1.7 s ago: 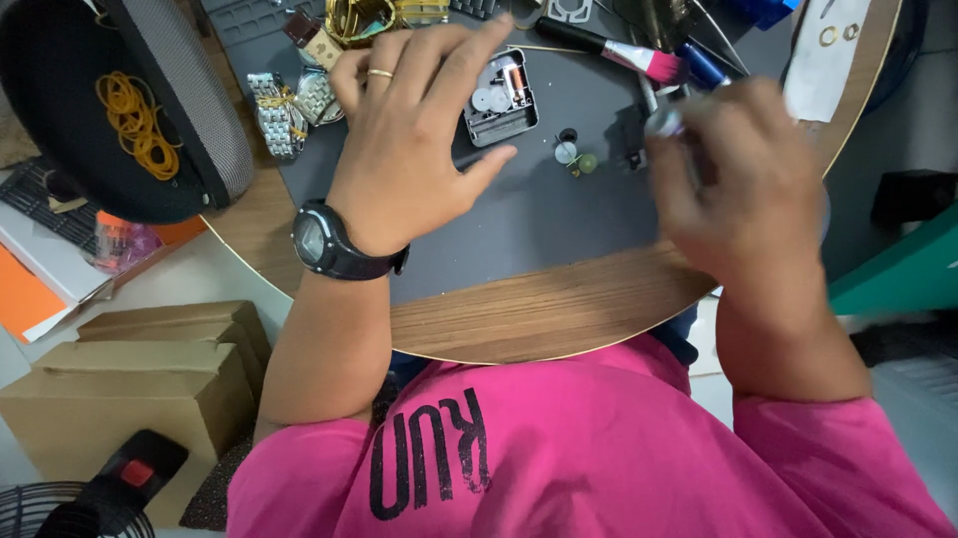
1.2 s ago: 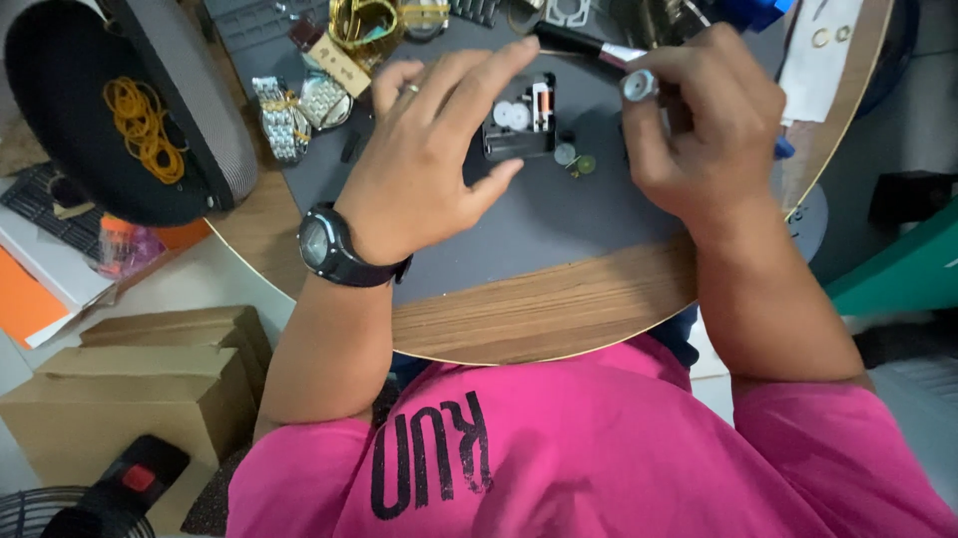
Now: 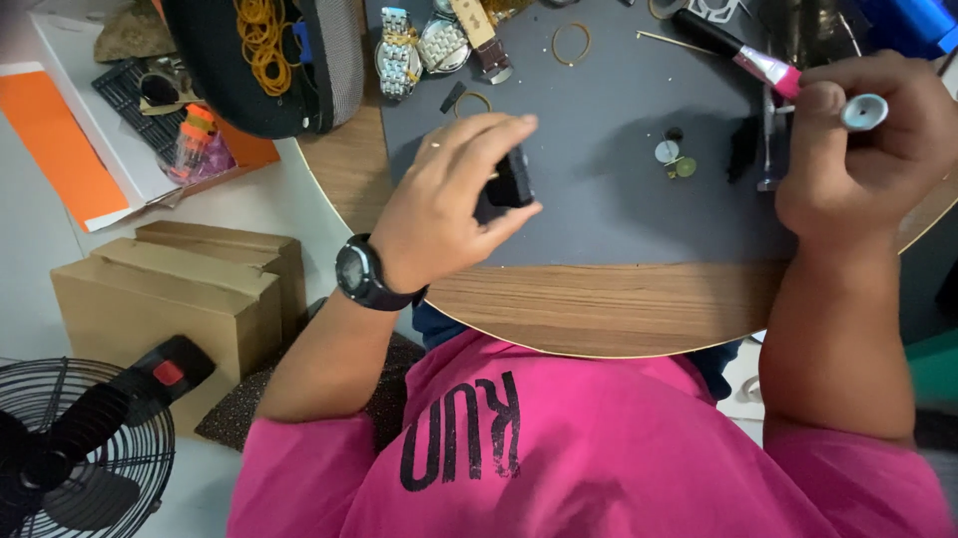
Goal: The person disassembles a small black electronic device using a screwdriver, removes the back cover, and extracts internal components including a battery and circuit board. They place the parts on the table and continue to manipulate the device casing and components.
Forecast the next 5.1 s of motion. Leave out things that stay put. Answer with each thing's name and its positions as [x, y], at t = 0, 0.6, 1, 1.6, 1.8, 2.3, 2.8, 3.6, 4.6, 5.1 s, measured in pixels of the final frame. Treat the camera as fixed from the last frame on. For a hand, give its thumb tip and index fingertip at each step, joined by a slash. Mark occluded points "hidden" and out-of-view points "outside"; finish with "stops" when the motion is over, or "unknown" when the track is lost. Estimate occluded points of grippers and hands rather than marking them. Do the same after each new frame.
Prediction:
black clock movement casing: [506, 176] [529, 180] [523, 169] [456, 163] [432, 151] [426, 137] [427, 133] [436, 140] outside outside
silver precision screwdriver: [862, 112] [864, 106] [855, 102] [819, 151] [644, 178] [532, 94] [528, 110] [797, 148] [839, 156] [821, 136]
small white gear: [509, 120] [552, 56] stops
left hand: [536, 200]/[525, 125] [560, 205]/[556, 125] [560, 221]/[535, 115] [496, 227]/[425, 166] [446, 213]/[405, 158] [375, 120]/[420, 86] [374, 114]/[424, 80] [377, 100]/[451, 84] outside outside
right hand: [822, 80]/[810, 101] [826, 77]/[813, 89] [820, 81]/[808, 93] [784, 107]/[768, 123] [652, 149]/[628, 123] [571, 58]/[551, 62] [543, 71]/[539, 65] [807, 172]/[801, 137] [842, 179]/[838, 177] [811, 158]/[812, 138]

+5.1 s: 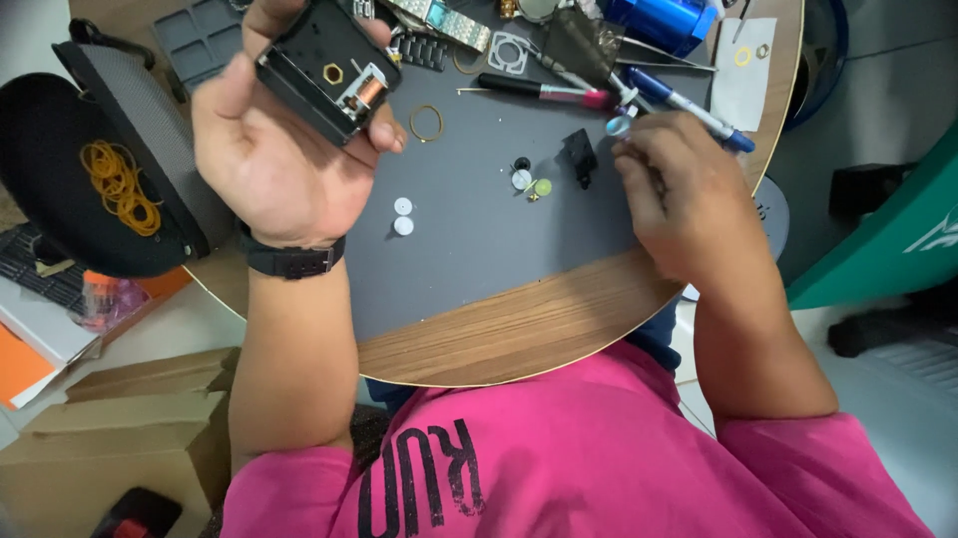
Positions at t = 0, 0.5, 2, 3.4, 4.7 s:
black clock movement casing: [329, 72] [388, 94] [246, 49] [300, 72] [393, 89]
silver precision screwdriver: [629, 138] [623, 145] [620, 163] hidden hidden
small white gear: [403, 206] [403, 206] hidden [507, 186] [507, 193]
small dark plastic plate: [579, 155] [579, 155] [579, 155] hidden [550, 166]
left hand: [247, 69]/[304, 2] [341, 127]/[350, 29] [186, 78]/outside [244, 80]/[254, 17] [352, 87]/[372, 16]
right hand: [624, 160]/[620, 143] [602, 135]/[619, 110] [405, 255]/[393, 247] [517, 192]/[513, 177] [567, 204]/[560, 174]

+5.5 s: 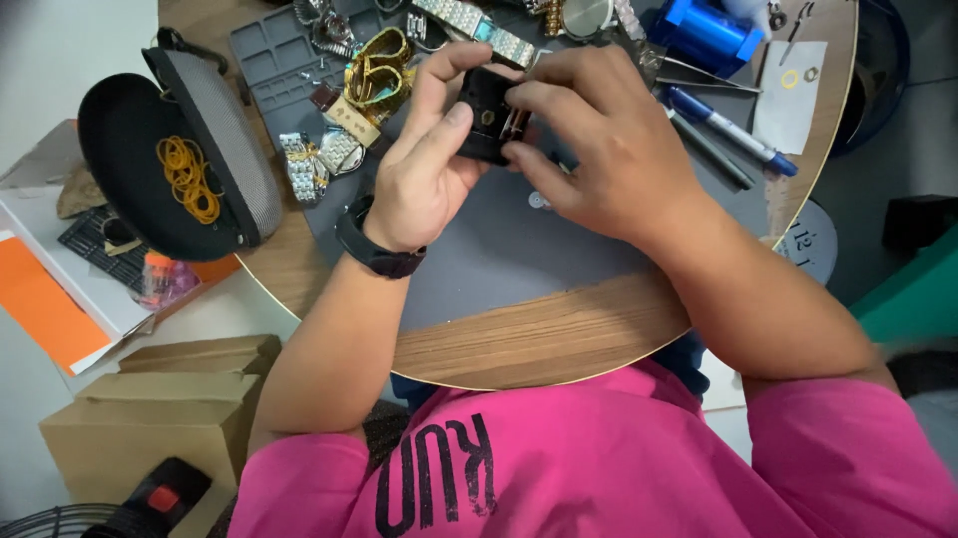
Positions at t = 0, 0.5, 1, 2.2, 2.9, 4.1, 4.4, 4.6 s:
black clock movement casing: [491, 117] [486, 127] [489, 133] [476, 149] [477, 153] [513, 107] [520, 99] [522, 102]
left hand: [464, 107]/[485, 55] [466, 106]/[495, 70] [470, 111]/[502, 75] [471, 120]/[502, 92] [469, 110]/[507, 96] [493, 134]/[505, 83] [501, 131]/[512, 71] [498, 129]/[514, 71]
right hand: [510, 136]/[515, 92] [508, 152]/[506, 115] [508, 154]/[510, 122] [508, 173]/[503, 149] [493, 176]/[486, 157] [519, 133]/[518, 136] [526, 124]/[524, 127] [528, 119]/[521, 132]

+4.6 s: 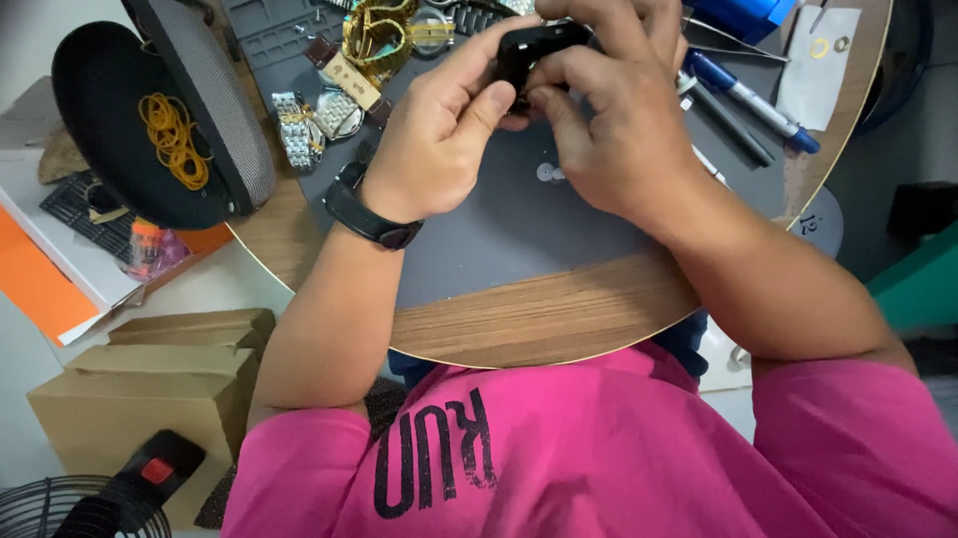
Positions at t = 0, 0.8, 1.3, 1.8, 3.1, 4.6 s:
black clock movement casing: [539, 60] [536, 65] [546, 46] [510, 58] [514, 41] outside
silver precision screwdriver: hidden [701, 151] [701, 151] [701, 151] [701, 151] outside
left hand: [512, 89]/[532, 23] [528, 100]/[544, 20] [511, 61]/[515, 1] [503, 57]/[503, 5] [509, 43]/outside [479, 15]/outside
right hand: [544, 81]/[536, 94] [523, 117]/[546, 105] [576, 96]/[575, 40] [787, 75]/outside [504, 305]/[503, 300] outside

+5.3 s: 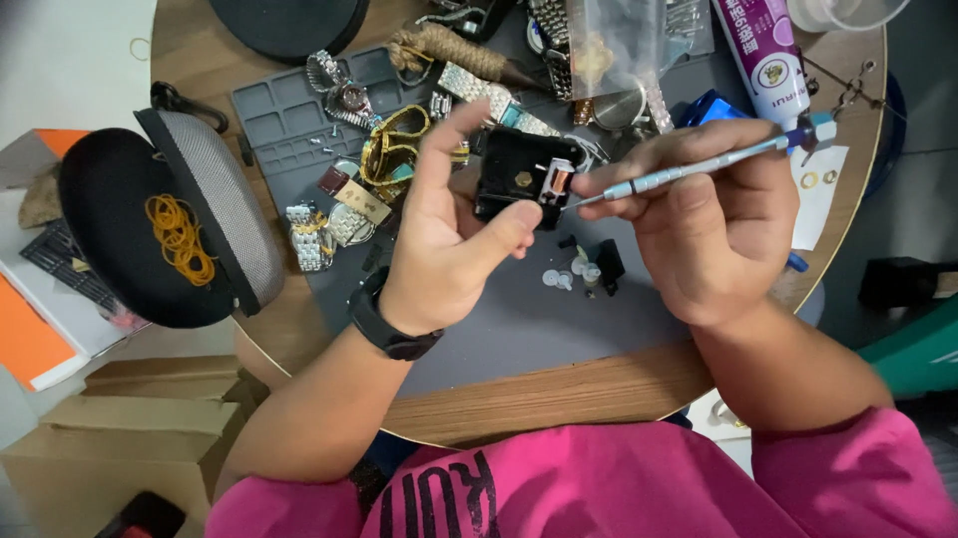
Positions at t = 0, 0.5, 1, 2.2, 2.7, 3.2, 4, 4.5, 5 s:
black clock movement casing: [525, 178] [535, 194] [533, 199] [521, 190] [512, 184] stops
silver precision screwdriver: [700, 167] [699, 158] [696, 161] [691, 202] [679, 205] [674, 176] [668, 179] [666, 154] [671, 176]
left hand: [533, 209]/[491, 114] [550, 231]/[523, 160] [550, 226]/[535, 168] [535, 213]/[529, 159] [523, 208]/[512, 149] [523, 203]/[507, 139] stops
right hand: [691, 175]/[684, 150] [688, 167]/[678, 146] [684, 169]/[673, 151] [666, 211]/[670, 185] [648, 216]/[667, 188] [646, 185]/[662, 158] [647, 188]/[667, 162] [657, 163]/[666, 144] [646, 183]/[663, 161]

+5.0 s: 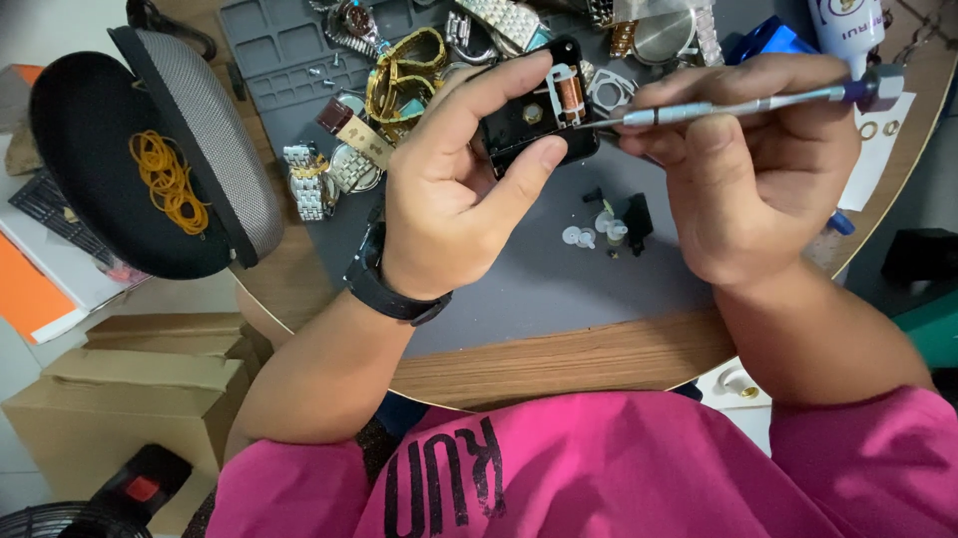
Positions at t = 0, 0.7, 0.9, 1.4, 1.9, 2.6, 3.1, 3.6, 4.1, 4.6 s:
black clock movement casing: [539, 111] [535, 108] [530, 104] [528, 99] [535, 110] [539, 116] [538, 117] [570, 170] [566, 201] [565, 210]
silver precision screwdriver: [733, 108] [733, 118] [728, 116] [722, 116] [726, 152] [717, 182] [730, 143] [751, 180] [682, 178] [659, 170]
left hand: [554, 142]/[537, 62] [551, 139]/[526, 63] [544, 137]/[523, 54] [541, 135]/[522, 54] [552, 142]/[532, 67] [560, 145]/[547, 80] [561, 147]/[546, 83] [579, 190]/[605, 149] [563, 226]/[607, 187] [563, 234]/[599, 204]
right hand: [703, 116]/[724, 91] [706, 134]/[740, 104] [701, 136]/[739, 104] [702, 133]/[737, 105] [696, 161]/[726, 138] [680, 184]/[700, 168] [701, 154]/[728, 125] [702, 189]/[709, 167] [613, 212]/[611, 186] [622, 200]/[600, 199]

